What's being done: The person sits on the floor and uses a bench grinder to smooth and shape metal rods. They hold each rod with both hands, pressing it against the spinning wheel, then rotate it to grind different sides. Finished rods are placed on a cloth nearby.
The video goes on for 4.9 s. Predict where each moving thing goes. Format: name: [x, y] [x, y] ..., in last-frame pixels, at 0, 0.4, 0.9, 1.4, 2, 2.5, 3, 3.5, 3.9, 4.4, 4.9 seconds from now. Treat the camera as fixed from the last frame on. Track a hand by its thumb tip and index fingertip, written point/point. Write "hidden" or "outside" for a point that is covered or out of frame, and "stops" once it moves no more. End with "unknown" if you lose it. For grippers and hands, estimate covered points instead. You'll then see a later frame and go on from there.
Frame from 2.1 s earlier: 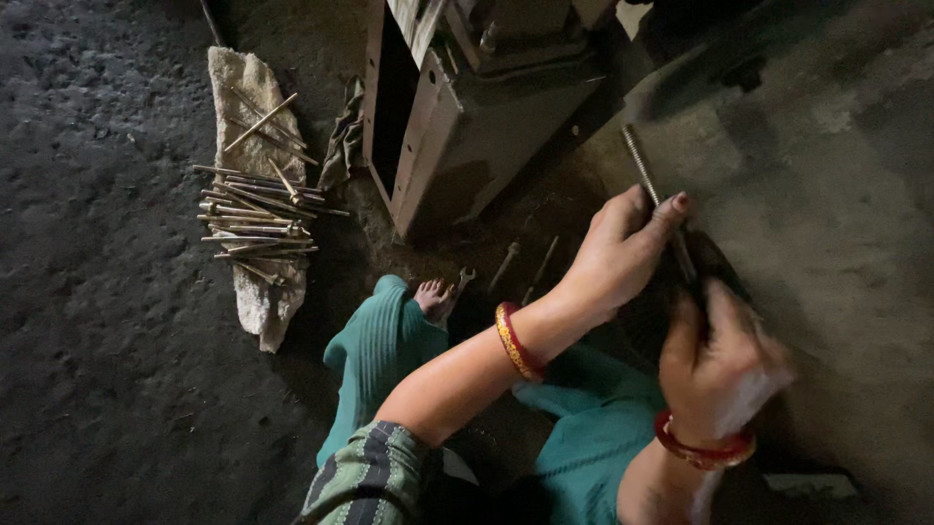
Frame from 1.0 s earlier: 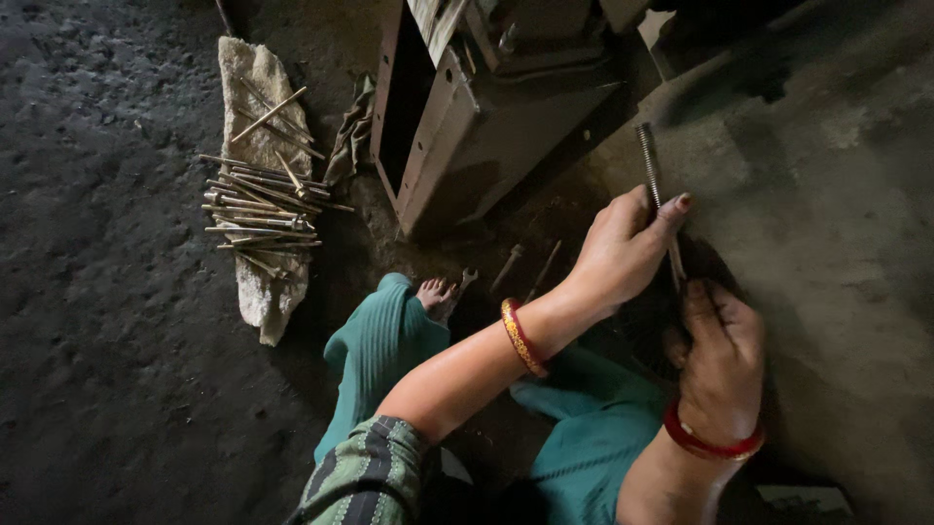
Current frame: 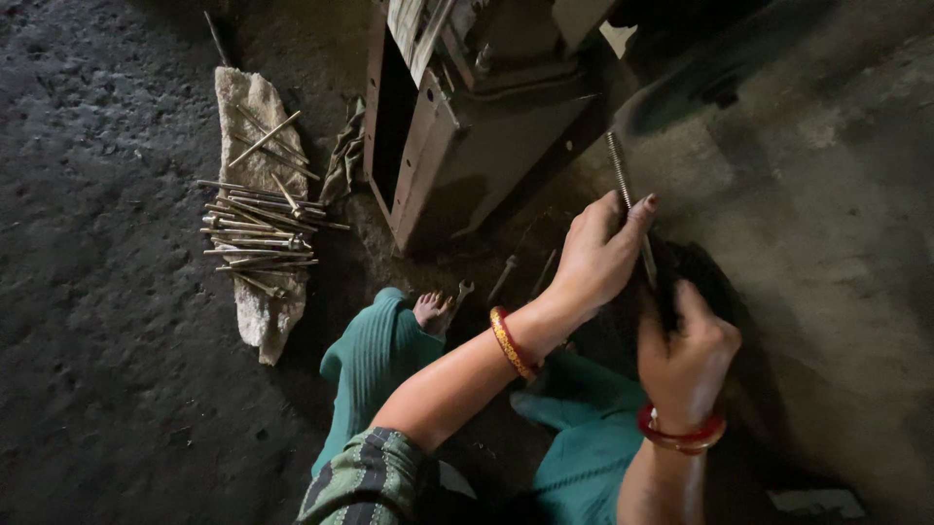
threaded metal rod: [636, 219] [638, 221] [635, 219] [597, 225] [522, 205] [524, 213] [534, 215] [534, 215] [529, 215] [525, 213] [580, 221]
left hand: [652, 200]/[636, 227] [653, 202]/[632, 229] [652, 200]/[640, 230] [617, 209]/[607, 212] [563, 181]/[548, 197] [577, 189]/[563, 210] [587, 196]/[568, 214] [584, 196]/[566, 213] [576, 198]/[562, 213] [562, 196]/[552, 214] [602, 217]/[592, 224]
right hand: [649, 294]/[662, 299] [653, 284]/[643, 287] [663, 280]/[653, 308] [583, 307]/[574, 309] [475, 281]/[463, 261] [466, 280]/[456, 264] [470, 280]/[462, 267] [474, 282]/[465, 273] [478, 284]/[470, 277] [485, 278]/[475, 272] [522, 286]/[513, 280]

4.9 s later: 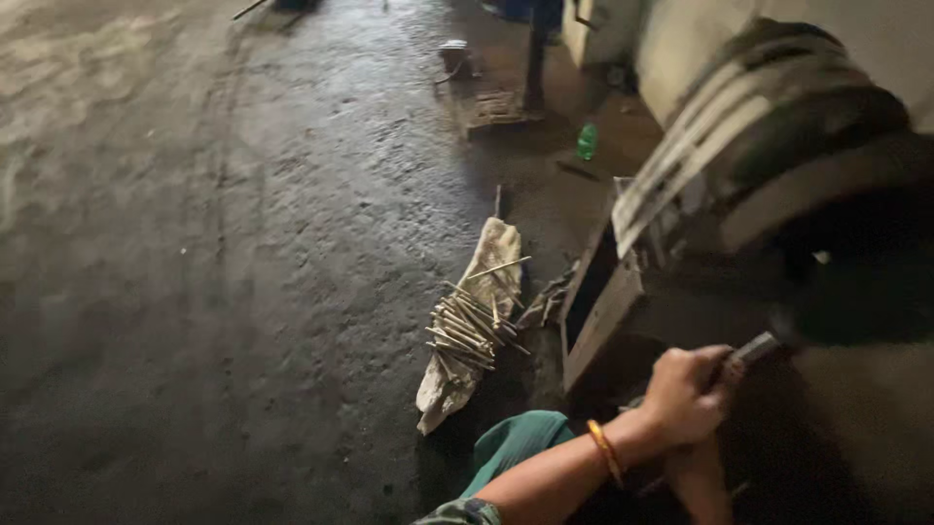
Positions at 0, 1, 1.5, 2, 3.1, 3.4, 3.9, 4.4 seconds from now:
threaded metal rod: [725, 365] [688, 352] [742, 388] [785, 395] [772, 376] [766, 380] [762, 391] [760, 393]
left hand: [740, 365]/[733, 370] [711, 342]/[707, 363] [720, 355]/[743, 355] [769, 370]/[803, 381] [759, 354]/[783, 370] [756, 360]/[780, 364] [752, 364]/[783, 369] [759, 371]/[779, 370]
right hand: [653, 416]/[645, 407] [637, 420]/[630, 407] [790, 465]/[821, 448] [838, 478]/[877, 474] [805, 445]/[838, 445] [798, 453]/[837, 444] [795, 457]/[827, 450] [793, 463]/[826, 458]

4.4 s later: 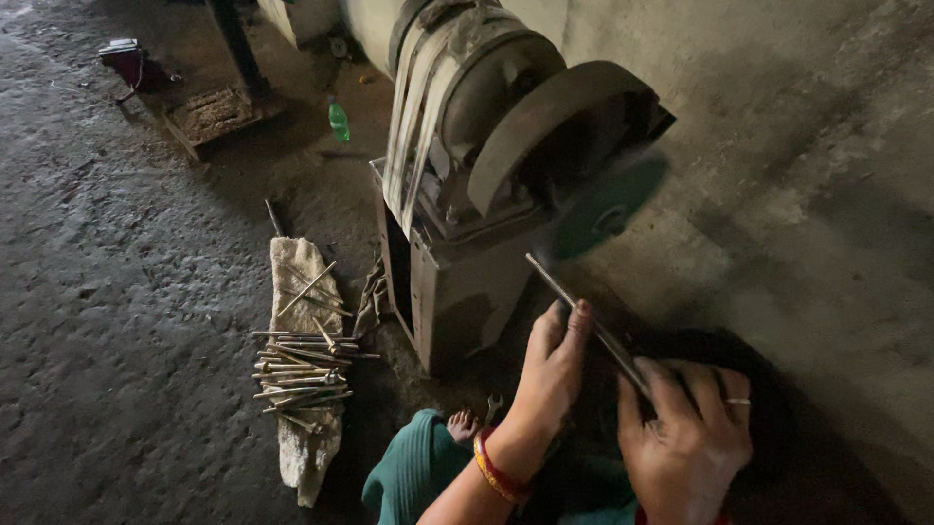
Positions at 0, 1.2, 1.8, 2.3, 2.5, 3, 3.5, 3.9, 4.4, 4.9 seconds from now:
left hand: [584, 308]/[597, 300] [571, 299]/[589, 307] [585, 301]/[596, 301] [582, 300]/[597, 300] [577, 294]/[589, 296] [581, 296]/[592, 291] [596, 303]/[603, 306] [600, 309]/[601, 317] [592, 304]/[600, 306] [604, 313]/[606, 314]
right hand: [626, 372]/[644, 359] [612, 378]/[628, 351] [612, 374]/[630, 355] [611, 373]/[630, 356] [603, 364]/[626, 349] [608, 359]/[628, 353] [619, 384]/[636, 353] [629, 382]/[644, 362] [621, 373]/[639, 352] [630, 375]/[647, 369]

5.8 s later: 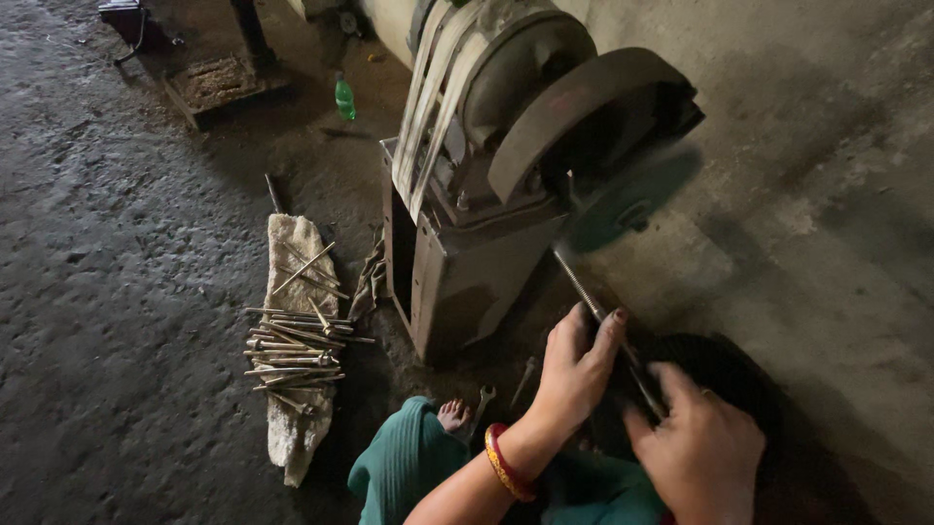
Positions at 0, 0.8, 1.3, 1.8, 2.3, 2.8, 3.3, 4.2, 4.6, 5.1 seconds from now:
right hand: [631, 400]/[655, 372] [639, 386]/[658, 375] [636, 391]/[654, 375] [628, 386]/[647, 401] [629, 383]/[631, 404] [629, 396]/[654, 371] [637, 383]/[658, 374] [644, 381]/[654, 388] [644, 377]/[655, 383] [644, 396]/[663, 369]

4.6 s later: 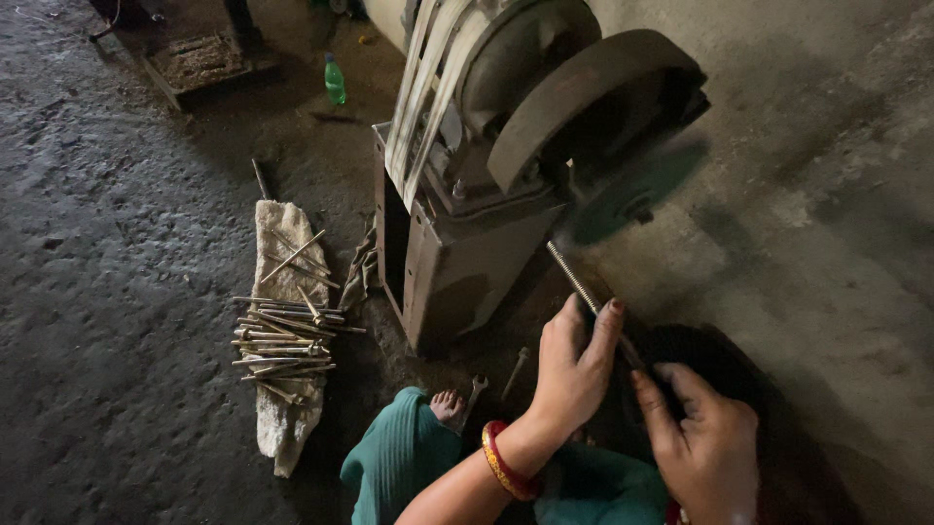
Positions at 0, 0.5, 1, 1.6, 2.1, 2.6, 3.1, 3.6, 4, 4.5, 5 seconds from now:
threaded metal rod: [606, 319] [606, 327] [606, 321] [608, 319] [604, 320] [601, 320] [605, 314] [606, 308] [593, 295] stops
left hand: [615, 304]/[616, 309] [611, 304]/[618, 307] [611, 300]/[614, 312] [613, 303]/[613, 317] [610, 304]/[610, 313] [607, 302]/[606, 313] [602, 299]/[615, 284] [612, 299]/[619, 276] [602, 292]/[610, 270] [606, 292]/[612, 270] [611, 292]/[611, 279]
right hand: [642, 373]/[652, 379] [641, 392]/[660, 365] [643, 384]/[660, 367] [642, 383]/[650, 383] [638, 379]/[636, 402] [635, 371]/[629, 404] [642, 375]/[658, 364] [641, 354]/[657, 347] [631, 344]/[643, 340] [630, 342]/[637, 344] [625, 358]/[632, 350]

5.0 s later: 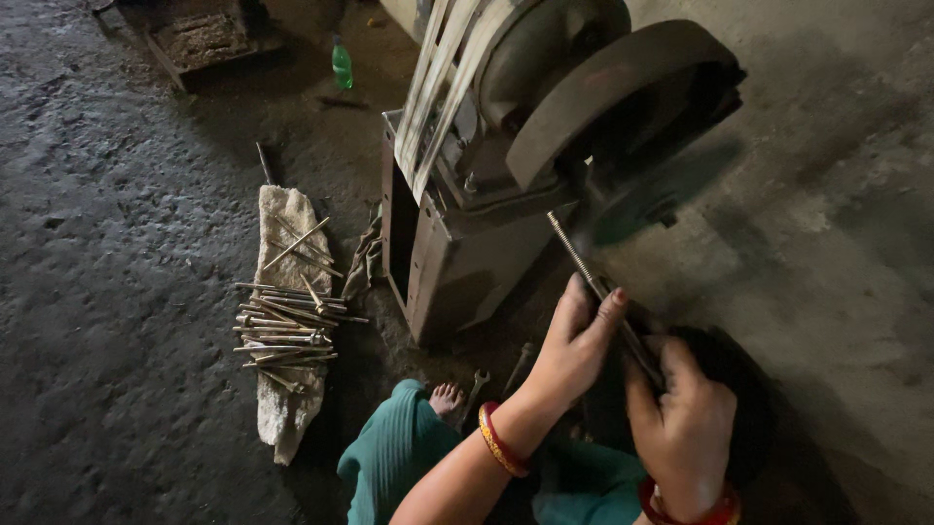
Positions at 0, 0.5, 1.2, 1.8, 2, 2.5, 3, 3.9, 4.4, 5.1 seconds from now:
left hand: [622, 292]/[622, 279] [623, 296]/[626, 277] [621, 295]/[623, 281] [621, 294]/[621, 288] [620, 292]/[615, 292] [614, 287]/[615, 294] [617, 285]/[617, 284] [611, 281]/[610, 292] stops
right hand: [634, 360]/[641, 351] [633, 355]/[623, 368] [637, 356]/[652, 349] [638, 349]/[629, 355] [640, 347]/[620, 361] [635, 350]/[631, 359] [628, 356]/[639, 347] [637, 343]/[613, 368] [631, 350]/[630, 349] [631, 361]/[641, 347]

